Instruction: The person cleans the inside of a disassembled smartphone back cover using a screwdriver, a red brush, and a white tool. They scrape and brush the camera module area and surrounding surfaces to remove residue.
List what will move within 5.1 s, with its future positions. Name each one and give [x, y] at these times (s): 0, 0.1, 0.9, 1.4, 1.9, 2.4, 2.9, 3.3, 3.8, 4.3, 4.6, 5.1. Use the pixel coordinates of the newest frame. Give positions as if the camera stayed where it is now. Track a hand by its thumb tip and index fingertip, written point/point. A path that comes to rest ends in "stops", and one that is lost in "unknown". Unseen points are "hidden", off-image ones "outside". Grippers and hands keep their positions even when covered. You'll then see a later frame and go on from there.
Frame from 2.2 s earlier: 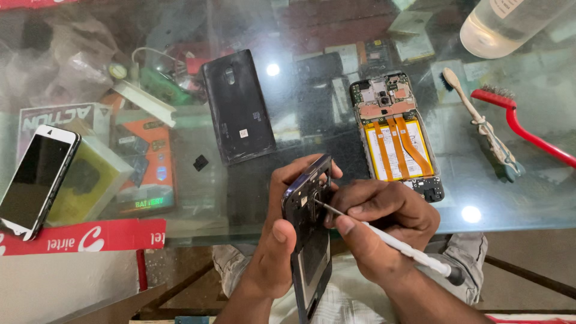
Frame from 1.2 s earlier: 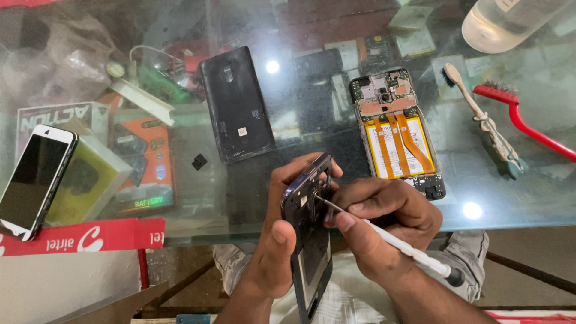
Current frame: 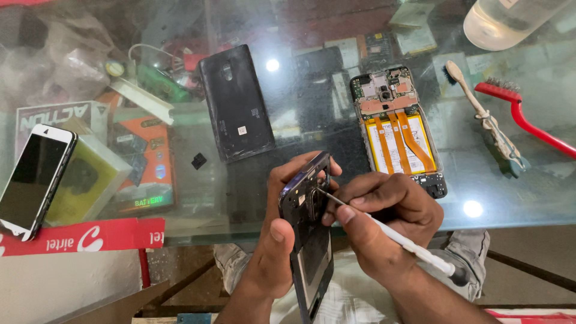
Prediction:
white precision screwdriver: [394, 236] [395, 237] [394, 235] [396, 235] [409, 230] [403, 245] [396, 246] [398, 248] [401, 246] [400, 241] [399, 244] [403, 232]
left hand: [272, 218]/[317, 162] [271, 219]/[316, 162] [268, 217]/[317, 166] [271, 219]/[317, 170] [260, 218]/[324, 172] [260, 196]/[324, 169] [257, 195]/[319, 167] [257, 197]/[318, 166] [259, 198]/[312, 180] stops
right hand: [347, 209]/[362, 208] [348, 210]/[364, 209] [347, 209]/[362, 208] [349, 210]/[363, 209] [377, 203]/[379, 191] [371, 227]/[390, 213] [357, 226]/[374, 221] [357, 224]/[373, 221] [357, 216]/[375, 221] [358, 213]/[376, 218] [357, 215]/[375, 220] [360, 210]/[377, 214]

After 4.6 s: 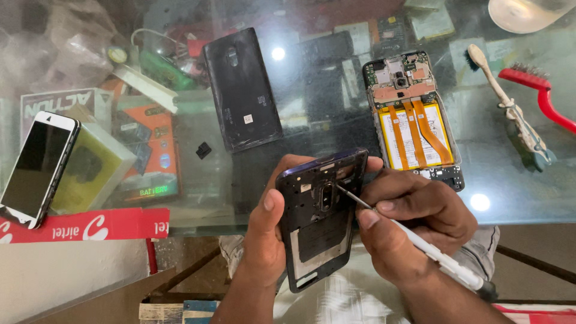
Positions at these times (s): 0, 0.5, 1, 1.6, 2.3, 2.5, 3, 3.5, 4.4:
white precision screwdriver: [416, 240] [421, 228] [425, 229] [415, 228] [414, 227] [414, 228] [417, 228] [417, 229] [412, 227]

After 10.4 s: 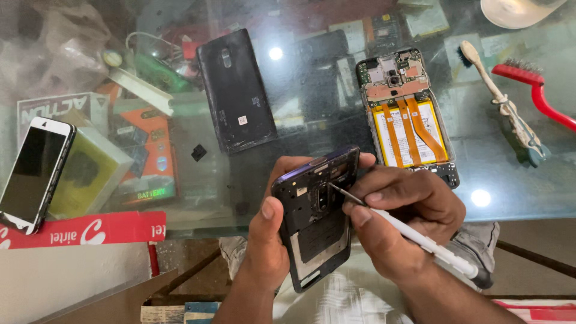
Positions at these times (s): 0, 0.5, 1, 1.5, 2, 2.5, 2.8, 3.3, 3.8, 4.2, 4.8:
black phone back housing frame: [318, 219] [316, 219] [319, 220] [320, 219] [319, 224] stops
white precision screwdriver: [409, 233] [408, 230] [406, 227] [406, 231] [391, 255] [403, 246] [404, 249] [409, 242] [410, 244] [409, 240] [409, 239]
left hand: [267, 198]/[320, 164] [265, 198]/[321, 164] [269, 196]/[322, 166] [272, 194]/[323, 167] [278, 216]/[331, 160] [297, 233]/[336, 168] [296, 233]/[334, 168] [294, 228]/[333, 167] [290, 228]/[331, 168] stops
right hand: [361, 205]/[379, 203] [359, 202]/[377, 209] [358, 202]/[374, 206] [353, 205]/[373, 206] [344, 212]/[360, 205] [354, 206]/[370, 207] [353, 210]/[371, 211] [356, 207]/[369, 210] [356, 212]/[370, 213] [355, 208]/[371, 211] [357, 207]/[370, 210]

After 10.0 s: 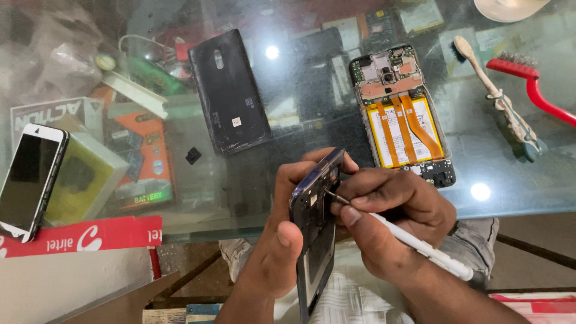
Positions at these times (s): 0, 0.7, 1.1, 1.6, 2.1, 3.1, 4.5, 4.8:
left hand: [277, 228]/[326, 172] [278, 229]/[326, 171] [277, 228]/[326, 170] [279, 227]/[325, 170] [279, 225]/[326, 168] [272, 218]/[326, 164] [271, 222]/[329, 156] [270, 217]/[328, 156]
right hand: [354, 210]/[367, 213] [349, 210]/[363, 215] [354, 210]/[367, 210] [352, 209]/[368, 210] [350, 211]/[366, 211] [364, 208]/[376, 195] [347, 210]/[363, 211] [351, 204]/[365, 205]

